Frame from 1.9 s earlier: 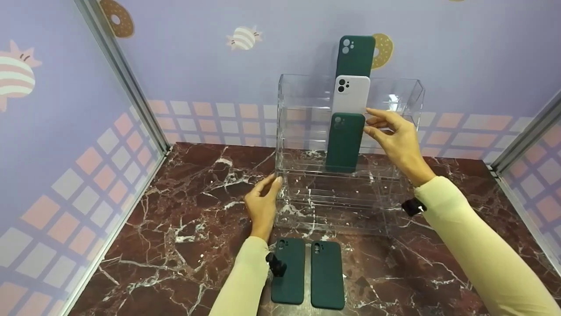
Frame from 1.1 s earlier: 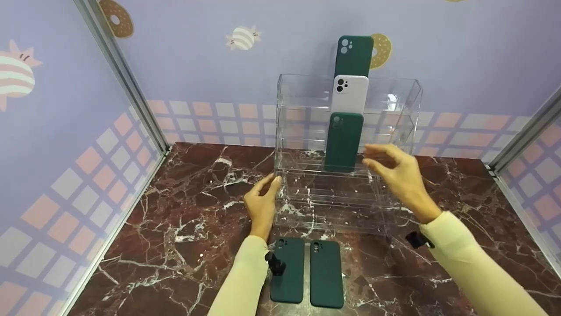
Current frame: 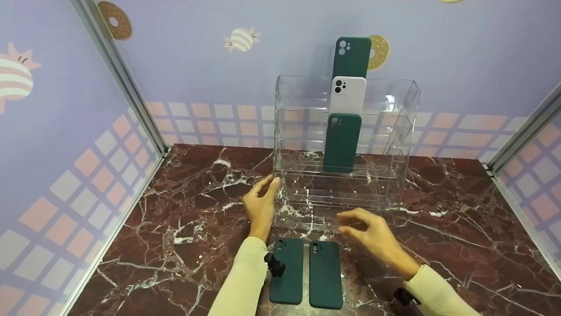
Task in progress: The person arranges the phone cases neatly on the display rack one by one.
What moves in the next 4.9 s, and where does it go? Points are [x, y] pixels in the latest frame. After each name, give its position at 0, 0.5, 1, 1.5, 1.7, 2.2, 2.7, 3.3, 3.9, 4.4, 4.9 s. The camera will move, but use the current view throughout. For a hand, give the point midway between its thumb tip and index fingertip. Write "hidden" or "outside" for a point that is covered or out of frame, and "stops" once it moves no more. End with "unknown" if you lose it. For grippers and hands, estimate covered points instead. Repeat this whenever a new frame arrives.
dark green phone case: [325, 275] [325, 275] [325, 275] [324, 277] [325, 277] [326, 279] [328, 269] [334, 246] [341, 206] [345, 186] [346, 173]
right hand: [336, 220] [329, 238] [328, 245] [326, 247] [327, 248] [331, 251] [331, 241] [339, 220] [350, 185] [355, 165] [356, 151]

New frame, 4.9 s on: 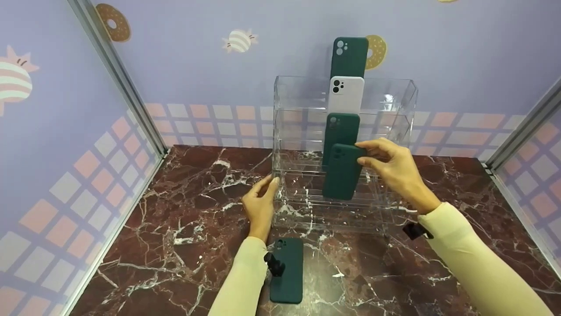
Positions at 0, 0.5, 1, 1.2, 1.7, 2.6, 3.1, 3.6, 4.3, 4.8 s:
right hand: [354, 151] [352, 145] [349, 150] [347, 151] [347, 153] [348, 152] [353, 151] [347, 167] [322, 204] [312, 217]

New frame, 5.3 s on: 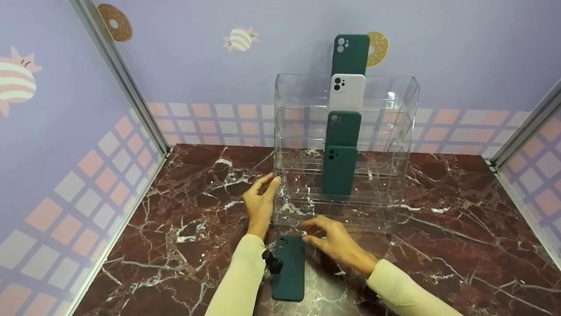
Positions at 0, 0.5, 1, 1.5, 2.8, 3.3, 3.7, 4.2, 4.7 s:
dark green phone case: [288, 268] [288, 268] [289, 268] [291, 271] [308, 256] [319, 239] [331, 220] [337, 204] [338, 198]
right hand: [300, 229] [294, 237] [293, 241] [296, 245] [313, 228] [325, 216] [337, 200] [347, 185] [349, 179]

